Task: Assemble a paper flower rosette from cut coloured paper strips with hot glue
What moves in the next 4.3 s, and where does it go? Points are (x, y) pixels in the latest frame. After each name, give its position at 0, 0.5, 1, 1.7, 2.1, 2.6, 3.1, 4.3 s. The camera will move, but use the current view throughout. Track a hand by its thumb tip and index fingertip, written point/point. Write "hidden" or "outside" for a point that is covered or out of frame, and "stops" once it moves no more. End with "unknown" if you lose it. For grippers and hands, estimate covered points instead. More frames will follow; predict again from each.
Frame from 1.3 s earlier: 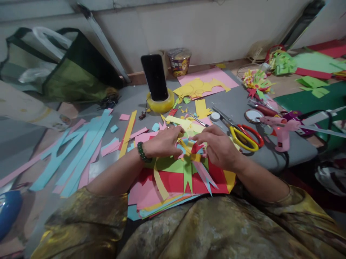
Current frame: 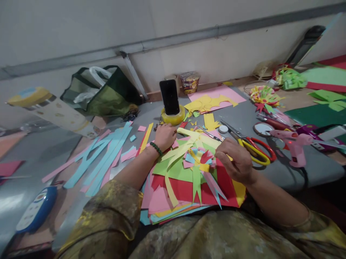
pink hot glue gun: (295, 144) (295, 144) (295, 144) (295, 144) (295, 144) (299, 142) (288, 150) (217, 160)
small yellow paper strip: hidden (171, 130) (195, 134) (213, 146) (207, 151) (191, 164) (192, 166) (195, 165)
left hand: (174, 133)/(177, 135) (173, 134)/(173, 132) (193, 129)/(189, 129) (206, 145)/(197, 137) (210, 148)/(201, 156) (185, 180)/(178, 189) (184, 182)/(181, 190) (180, 184)/(177, 192)
right hand: (217, 152)/(218, 162) (214, 153)/(217, 163) (208, 151)/(216, 145) (214, 147)/(208, 146) (207, 155)/(203, 160) (289, 142)/(304, 154) (260, 156)/(246, 148) (212, 168)/(224, 179)

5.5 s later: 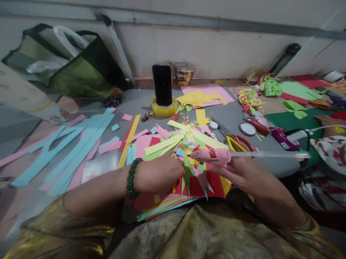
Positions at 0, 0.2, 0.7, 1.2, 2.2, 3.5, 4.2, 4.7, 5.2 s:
pink hot glue gun: (216, 156) (252, 146) (280, 138) (272, 143) stops
small yellow paper strip: (187, 161) (184, 163) (183, 163) (178, 146) (187, 150) stops
left hand: (171, 180)/(169, 186) (172, 180)/(171, 185) (180, 163)/(173, 172) (179, 148)/(172, 153) (187, 147)/(183, 150) (183, 150)/(180, 143) (179, 147)/(175, 149) stops
right hand: (209, 166)/(202, 166) (232, 152)/(218, 138) (263, 134)/(272, 147) (270, 146)/(283, 162) (193, 157)/(193, 157) (191, 156)/(189, 159) (192, 155)/(189, 159) (191, 156)/(188, 159) (195, 153)/(189, 157)

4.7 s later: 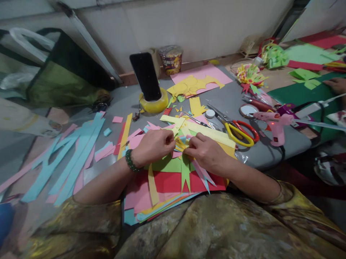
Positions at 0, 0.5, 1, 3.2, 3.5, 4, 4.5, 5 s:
left hand: (172, 142)/(168, 147) (171, 143)/(168, 147) (174, 141)/(173, 141) unknown
right hand: (187, 151)/(186, 154) (191, 148)/(186, 152) (186, 149)/(186, 151) outside outside outside outside/(344, 226) (341, 210)/(316, 194)

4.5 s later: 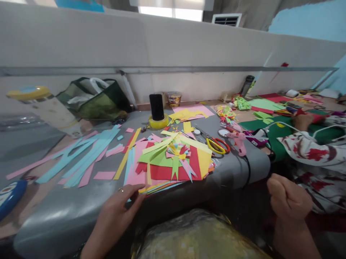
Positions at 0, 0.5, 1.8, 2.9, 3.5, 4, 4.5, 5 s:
long pale yellow paper strip: (149, 172) (149, 172) (149, 172) (148, 159) (142, 166) (140, 173) (164, 148) (160, 148)
left hand: (145, 192)/(145, 188) (163, 181)/(166, 178) (154, 135)/(155, 136) (147, 143)/(145, 145) (158, 153)/(154, 135) (159, 175)/(164, 143) (164, 202)/(176, 157) (165, 191)/(170, 151)
right hand: (269, 176)/(266, 190) (255, 173)/(256, 177) (183, 137)/(186, 137) (182, 140)/(186, 144) (185, 141)/(185, 143) (187, 142)/(181, 140) (171, 135)/(169, 135) (167, 136)/(165, 137)

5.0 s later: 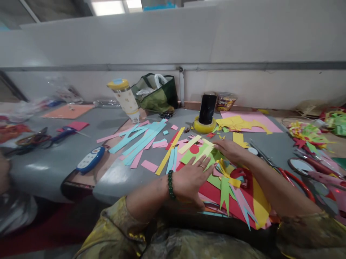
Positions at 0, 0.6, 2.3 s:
long pale yellow paper strip: (202, 155) (195, 166) (195, 166)
left hand: (203, 211)/(215, 166) (180, 139)/(174, 143) (159, 126)/(160, 124)
right hand: (212, 145)/(208, 144) (234, 146)/(240, 151) (229, 147)/(226, 147)

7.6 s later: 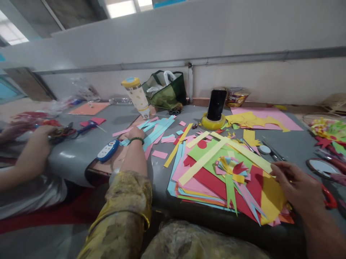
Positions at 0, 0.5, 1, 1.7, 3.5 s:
long pale yellow paper strip: (204, 160) (204, 160) (204, 160) (206, 159) (187, 134)
light blue paper strip: (139, 129) hidden hidden (153, 135) (153, 135)
right hand: (269, 166)/(271, 166) (267, 168)/(269, 167) (271, 163)/(269, 167) (271, 194)/(269, 187) (259, 225)/(262, 205)

